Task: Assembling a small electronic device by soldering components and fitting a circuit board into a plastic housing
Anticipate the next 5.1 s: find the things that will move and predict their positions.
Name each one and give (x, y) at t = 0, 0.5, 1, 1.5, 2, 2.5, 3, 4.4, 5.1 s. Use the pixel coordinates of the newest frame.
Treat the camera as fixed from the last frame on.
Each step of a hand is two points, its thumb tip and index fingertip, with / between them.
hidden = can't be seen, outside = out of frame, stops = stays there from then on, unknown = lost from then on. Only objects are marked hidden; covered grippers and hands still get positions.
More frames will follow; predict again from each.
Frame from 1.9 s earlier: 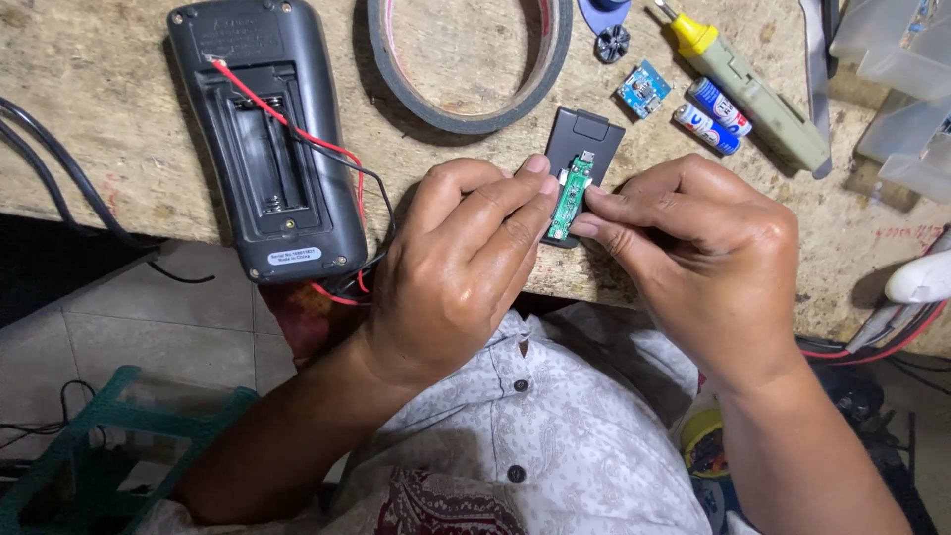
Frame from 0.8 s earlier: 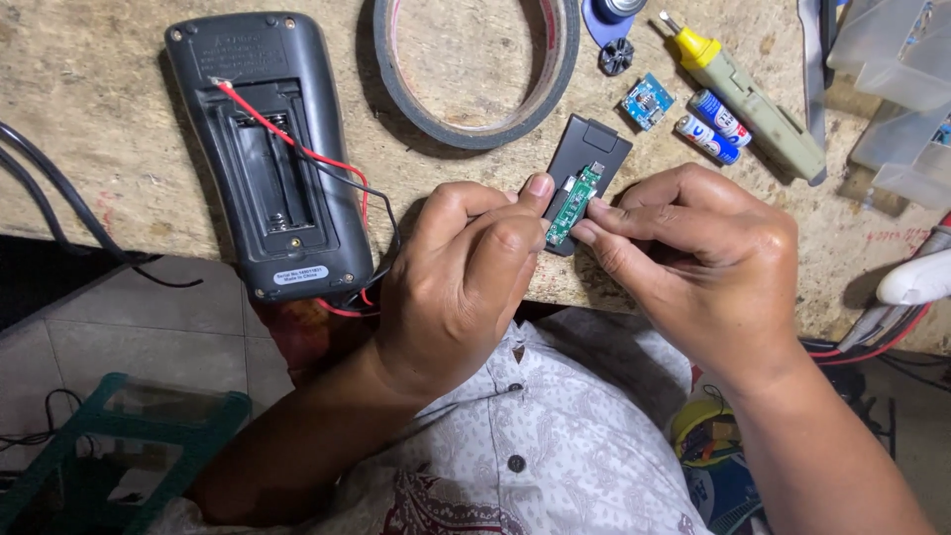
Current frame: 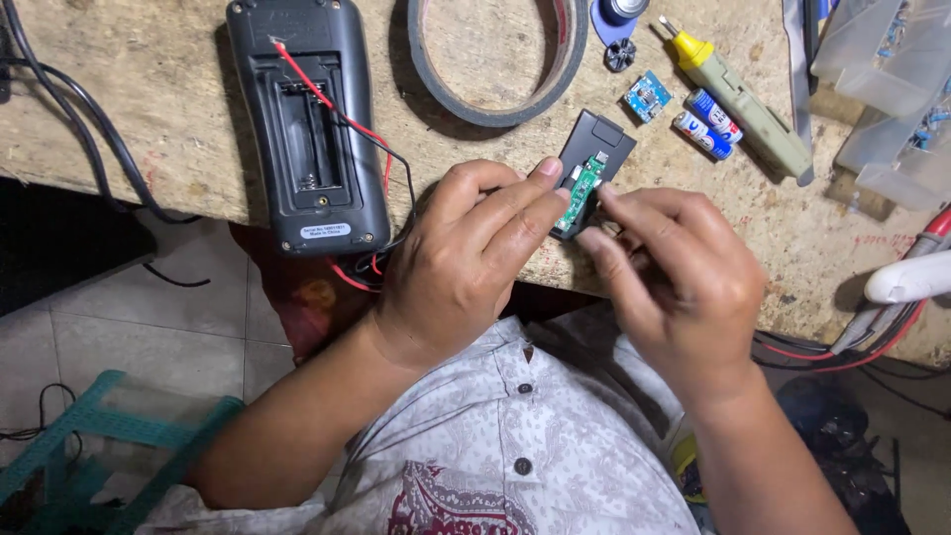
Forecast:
black plastic plate with green circuit board: (585, 178) (589, 174) (591, 174) (600, 192) (618, 225) (655, 295) (652, 345) (639, 363) (632, 333)
left hand: (541, 218)/(563, 187) (546, 218)/(563, 191) (548, 215)/(563, 192) (551, 216)/(584, 188) (631, 287)/(563, 156) (683, 346)/(636, 208) (670, 387)/(633, 274) (640, 405)/(613, 288) (623, 374)/(611, 281)
right hand: (590, 229)/(603, 198) (574, 251)/(568, 231) (570, 248)/(565, 229) (562, 256)/(600, 235) (631, 286)/(682, 271) (676, 320)/(722, 290) (695, 346)/(721, 337) (708, 396)/(705, 377) (699, 362)/(718, 336)

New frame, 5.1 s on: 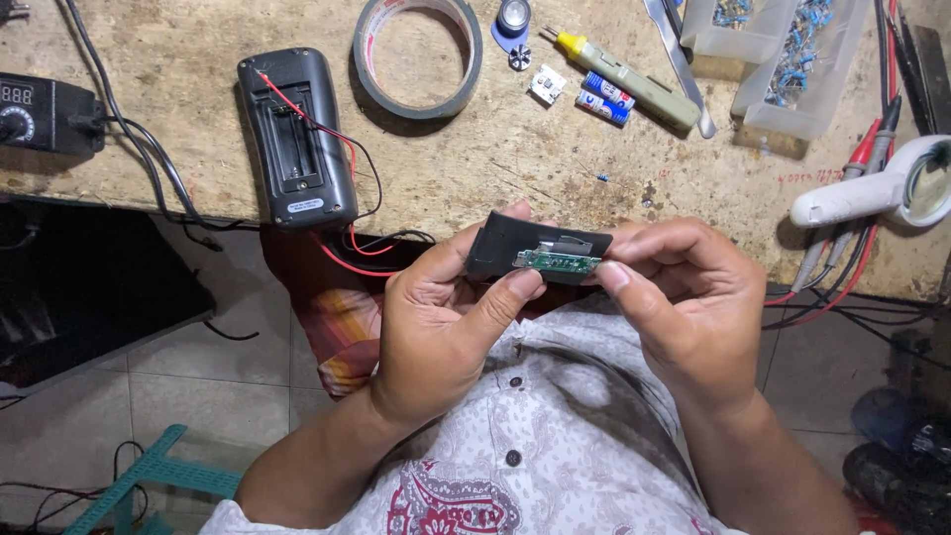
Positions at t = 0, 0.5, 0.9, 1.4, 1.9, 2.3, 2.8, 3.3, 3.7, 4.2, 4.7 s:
black plastic plate with green circuit board: (544, 253) (543, 253) (542, 254) (542, 254) (542, 256) (540, 253) (547, 270) (542, 248) (539, 245) (535, 242) (528, 241)
left hand: (533, 281)/(519, 211) (532, 278)/(520, 223) (532, 280)/(520, 227) (534, 280)/(522, 225) (534, 280)/(523, 226) (529, 280)/(513, 206) (556, 321)/(530, 232) (539, 274)/(528, 221) (527, 257)/(529, 215) (516, 247)/(536, 211) (504, 248)/(527, 206)
right hand: (607, 272)/(620, 249) (597, 263)/(601, 254) (595, 263)/(603, 255) (597, 264)/(605, 256) (600, 267)/(607, 258) (594, 297)/(620, 244) (606, 288)/(610, 254) (619, 277)/(610, 241) (615, 276)/(611, 252) (606, 284)/(604, 253) (603, 269)/(603, 242)

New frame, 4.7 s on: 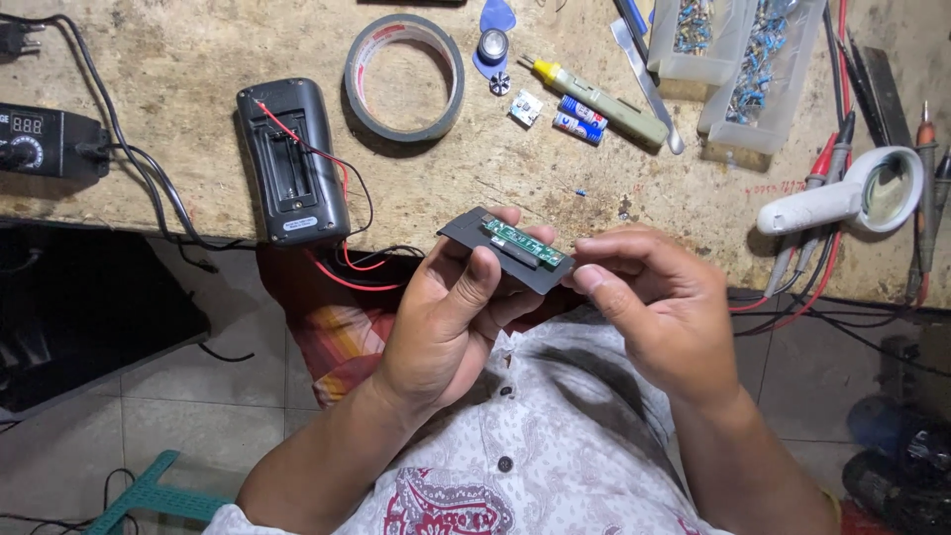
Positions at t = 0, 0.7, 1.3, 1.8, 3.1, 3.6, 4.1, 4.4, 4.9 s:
black plastic plate with green circuit board: (510, 250) (470, 205) (483, 191) (486, 210) (522, 240) (534, 249) (520, 246) (518, 248) (497, 226)
left hand: (486, 256)/(509, 218) (462, 214)/(475, 170) (479, 211)/(469, 174) (496, 236)/(476, 179) (562, 279)/(519, 216) (545, 268)/(518, 216) (545, 263)/(512, 207) (545, 261)/(505, 207) (502, 245)/(494, 192)
right hand: (582, 275)/(581, 250) (609, 240)/(607, 223) (604, 234)/(601, 219) (608, 227)/(603, 208) (559, 257)/(541, 227) (573, 249)/(560, 210) (607, 216)/(600, 201) (602, 220)/(595, 206) (599, 218)/(590, 204)

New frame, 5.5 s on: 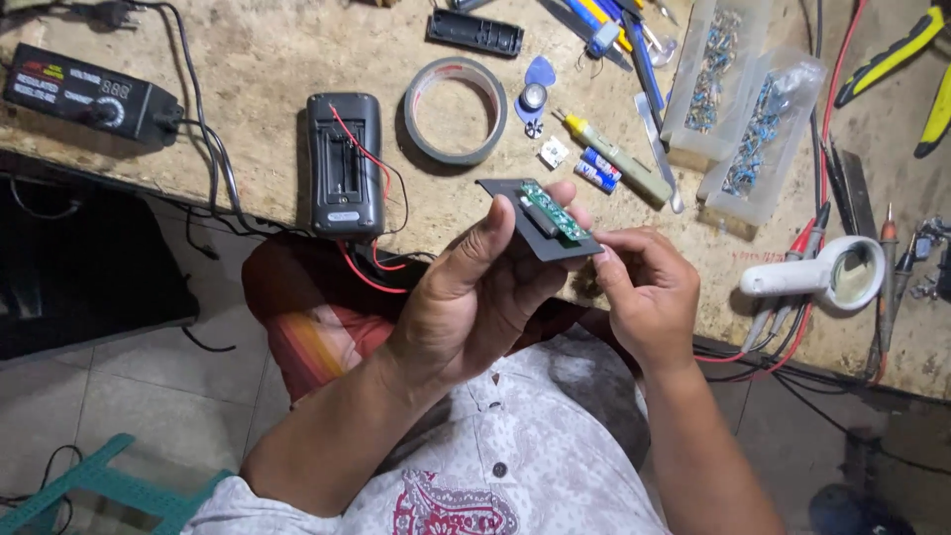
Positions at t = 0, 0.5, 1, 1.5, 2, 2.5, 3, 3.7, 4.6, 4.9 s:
black plastic plate with green circuit board: (541, 218) (518, 251) (498, 215) (548, 224) (570, 243) (523, 237) (516, 233) stops
small black battery cover: hidden hidden hidden hidden hidden (378, 194) (259, 66) (243, 39) (299, 57) (298, 60)
left hand: (499, 211)/(561, 190) (501, 243)/(543, 214) (503, 215)/(519, 193) (566, 246)/(562, 190) (562, 280)/(562, 209) (421, 237)/(367, 148) (280, 79)/(241, 23) (226, 37)/(251, 30) (272, 64)/(262, 39) (313, 144)/(301, 121)
right hand: (600, 249)/(598, 237) (590, 257)/(588, 252) (600, 253)/(591, 240) (564, 276)/(583, 223) (579, 285)/(591, 234) (533, 269)/(550, 214) (530, 271)/(558, 215) (519, 270)/(541, 219) (611, 263)/(634, 257) (612, 258)/(636, 259)

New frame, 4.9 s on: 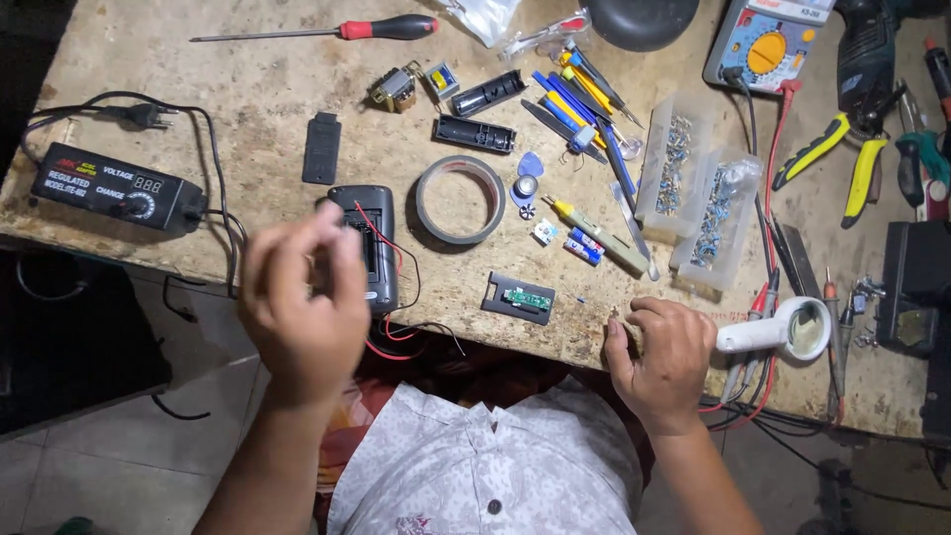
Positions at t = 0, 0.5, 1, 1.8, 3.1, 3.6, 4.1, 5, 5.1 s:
left hand: (354, 234)/(346, 216) (531, 318)/(545, 255) (538, 314)/(539, 270) (534, 319)/(535, 290) (289, 369)/(258, 355) unknown

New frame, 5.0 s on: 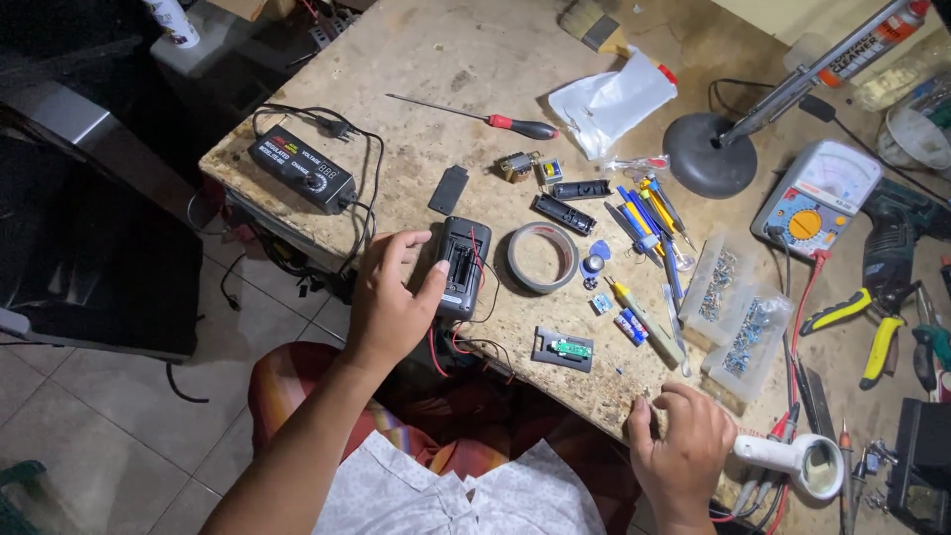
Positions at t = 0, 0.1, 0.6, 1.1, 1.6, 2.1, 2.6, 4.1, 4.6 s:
thin red wire: (480, 265) (480, 265) (476, 267) (482, 259) (485, 254) (487, 256) (483, 261) (483, 265) (516, 310)
left hand: (437, 267)/(427, 238) (436, 266)/(427, 242) (463, 246)/(464, 228) (470, 233)/(473, 225) (467, 231)/(466, 221) (467, 228)/(466, 225) (466, 230)/(469, 222) (465, 230)/(459, 230) (463, 230)/(459, 233)
right hand: (640, 403)/(656, 407) (639, 403)/(652, 412) (586, 378)/(599, 363) (488, 237)/(491, 240) (487, 230)/(491, 235) (500, 239)/(496, 239) (475, 229)/(480, 228) (479, 236)/(488, 245) (482, 235)/(483, 238)

